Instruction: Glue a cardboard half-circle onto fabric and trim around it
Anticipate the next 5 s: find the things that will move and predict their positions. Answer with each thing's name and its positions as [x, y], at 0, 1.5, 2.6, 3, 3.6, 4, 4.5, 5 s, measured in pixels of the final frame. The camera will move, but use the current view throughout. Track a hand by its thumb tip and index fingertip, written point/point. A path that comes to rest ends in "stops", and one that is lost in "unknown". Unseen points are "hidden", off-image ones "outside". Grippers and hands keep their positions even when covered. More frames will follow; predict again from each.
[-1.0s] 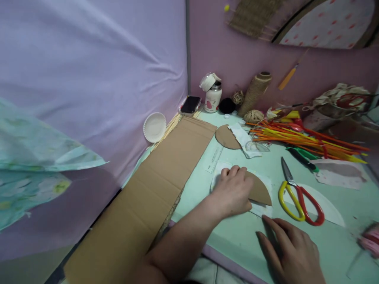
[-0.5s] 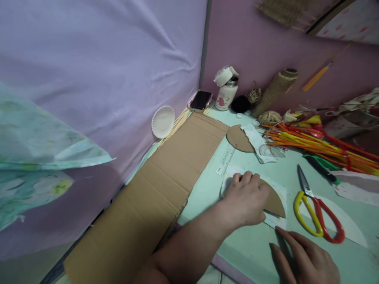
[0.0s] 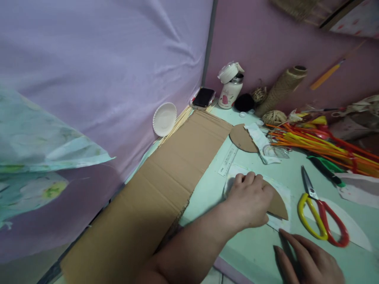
left hand: [264, 207]/[266, 192] [223, 169]/[228, 158] [222, 173]/[229, 165] stops
right hand: [278, 248]/[280, 233] [275, 206]/[283, 182] [273, 207]/[280, 184] [273, 209]/[281, 185] [274, 211]/[280, 186] stops

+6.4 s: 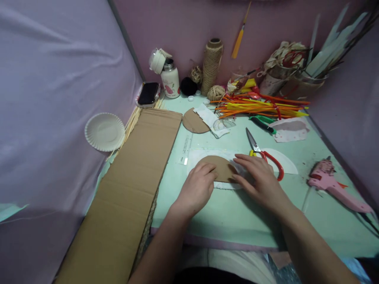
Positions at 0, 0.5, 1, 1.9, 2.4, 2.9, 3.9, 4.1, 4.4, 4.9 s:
brown cardboard half-circle: [218, 169] [218, 169] [218, 169] [218, 169] [218, 169] [218, 169] [218, 169] [216, 168] [217, 163] [219, 151]
pale floral fabric piece: [217, 170] [217, 170] [217, 170] [217, 170] [217, 170] [215, 169] [213, 167] [215, 168] [216, 164] [218, 149]
left hand: [213, 178]/[220, 177] [212, 177]/[219, 175] [204, 171]/[213, 167] [174, 164]/[180, 162] [176, 165]/[181, 161] [223, 178]/[218, 153] [201, 152]/[203, 149] [203, 149]/[204, 150] [208, 145]/[206, 144] [216, 141]/[213, 136]
right hand: [234, 174]/[232, 161] [232, 175]/[225, 170] [233, 175]/[224, 165] [199, 207]/[194, 164] [196, 224]/[190, 175] [206, 199]/[205, 159] [227, 153]/[226, 150] [230, 152]/[227, 153] [225, 159]/[227, 147] [229, 149]/[229, 142]

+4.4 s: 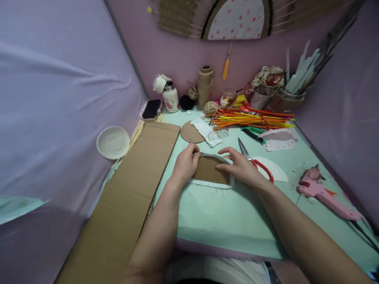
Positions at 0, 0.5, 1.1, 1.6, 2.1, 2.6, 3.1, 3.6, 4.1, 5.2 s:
brown cardboard half-circle: [209, 170] [209, 159] [205, 156] [204, 149] [200, 152] [206, 161] [205, 161] [207, 163] [199, 155] [185, 146]
pale floral fabric piece: [209, 171] [209, 157] [206, 154] [205, 151] [202, 153] [210, 163] [207, 164] [208, 164] [200, 156] [188, 148]
red and yellow scissors: [250, 159] [250, 159] [250, 159] [250, 159] [250, 159] [250, 159] [250, 159] [250, 159] [250, 160] [258, 175]
left hand: [201, 153]/[199, 153] [205, 150]/[205, 146] [195, 144]/[192, 142] [206, 151]/[203, 143] [202, 156]/[200, 148] [207, 166]/[208, 157] [212, 167]/[211, 158] [211, 167]/[212, 158] [198, 158]/[200, 149] [182, 150]/[184, 138]
right hand: [217, 166]/[219, 156] [218, 157]/[220, 151] [215, 161]/[217, 159] [215, 159]/[217, 156] [225, 152]/[227, 153] [224, 152]/[221, 154] [221, 158]/[213, 154] [220, 160]/[218, 151] [248, 169]/[253, 169] [266, 192]/[249, 187]

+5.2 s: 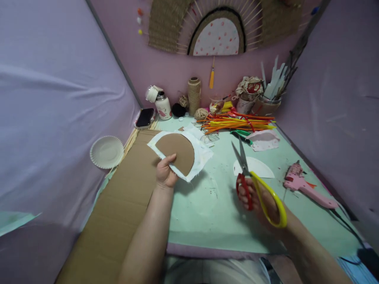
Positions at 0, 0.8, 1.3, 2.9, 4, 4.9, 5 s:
brown cardboard half-circle: [178, 151] [178, 151] [178, 151] [185, 155] [189, 158] [195, 165] [195, 165]
pale floral fabric piece: [181, 153] [181, 152] [181, 152] [187, 157] [191, 161] [197, 168] [197, 168]
red and yellow scissors: [246, 174] [212, 178] [214, 180] [221, 188] [227, 192] [234, 197] [233, 197]
left hand: [175, 155]/[177, 144] [175, 156]/[179, 147] [176, 157]/[179, 146] [181, 163]/[187, 149] [183, 165]/[190, 151] [187, 174]/[195, 154] [187, 172]/[194, 154]
right hand: [253, 188]/[239, 186] [214, 195]/[207, 192] [218, 196]/[210, 195] [228, 199]/[215, 201] [223, 202]/[226, 207] [242, 213]/[233, 215] [239, 212]/[233, 214]

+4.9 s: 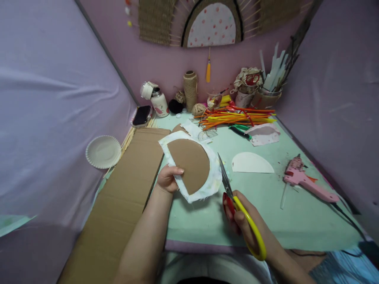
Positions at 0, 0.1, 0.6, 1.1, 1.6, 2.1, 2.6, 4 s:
brown cardboard half-circle: [191, 163] [191, 163] [191, 162] [194, 168] [194, 167] [196, 170] [197, 172] [197, 175]
pale floral fabric piece: [193, 165] [193, 165] [193, 165] [197, 170] [197, 170] [198, 172] [200, 175] [200, 175]
left hand: [183, 172]/[191, 151] [183, 170]/[191, 151] [183, 170]/[192, 154] [185, 176]/[197, 160] [184, 170]/[193, 162] [185, 174]/[197, 164] stops
right hand: [238, 210]/[230, 211] [234, 209]/[230, 211] [235, 208]/[231, 213] [247, 219]/[233, 215] [233, 212]/[233, 213] [248, 220]/[234, 215] [245, 216]/[234, 214] [256, 227]/[233, 218]

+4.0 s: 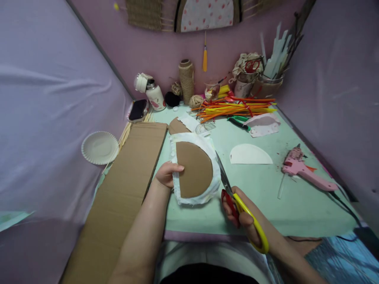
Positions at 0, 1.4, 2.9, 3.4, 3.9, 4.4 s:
brown cardboard half-circle: [194, 168] [194, 166] [194, 169] [189, 165] [184, 162] [190, 164]
pale floral fabric piece: [196, 168] [197, 164] [197, 168] [192, 164] [187, 161] [192, 162]
red and yellow scissors: [229, 191] [233, 190] [231, 185] [233, 176] [222, 160] [226, 159]
left hand: [182, 169]/[194, 158] [184, 162]/[192, 163] [184, 167]/[193, 164] [179, 162]/[188, 157] [174, 159]/[182, 157] [181, 162]/[189, 158]
right hand: [249, 218]/[229, 209] [234, 207]/[234, 205] [233, 204]/[233, 201] [229, 192]/[240, 188] [223, 175]/[229, 170] [229, 176]/[234, 170]

